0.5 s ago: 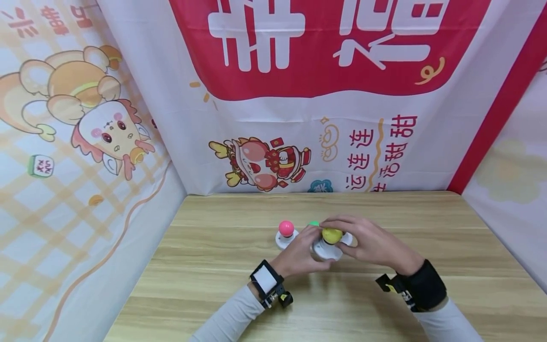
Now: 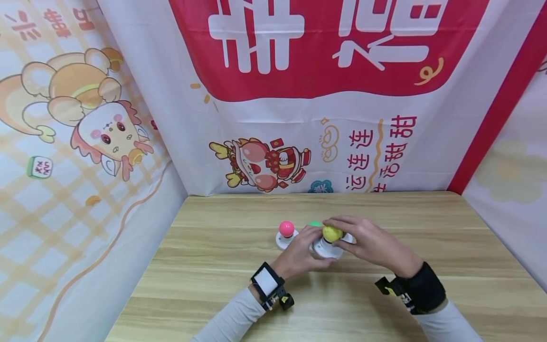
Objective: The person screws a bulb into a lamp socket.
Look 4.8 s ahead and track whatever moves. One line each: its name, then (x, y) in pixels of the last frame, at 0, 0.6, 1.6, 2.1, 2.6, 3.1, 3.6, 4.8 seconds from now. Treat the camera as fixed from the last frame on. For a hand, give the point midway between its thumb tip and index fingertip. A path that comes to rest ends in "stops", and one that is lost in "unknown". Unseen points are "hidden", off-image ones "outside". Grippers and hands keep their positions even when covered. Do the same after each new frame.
yellow bulb: (332, 233) (332, 233) (331, 231) (325, 230) (310, 228) (293, 226) (274, 219) (259, 226)
white lamp socket: (327, 248) (328, 249) (326, 247) (321, 245) (306, 243) (290, 240) (273, 233) (261, 238)
left hand: (330, 245) (329, 244) (329, 245) (320, 242) (305, 240) (289, 236) (272, 230) (260, 232)
right hand: (324, 235) (320, 235) (321, 236) (314, 233) (304, 230) (286, 227) (269, 220) (254, 227)

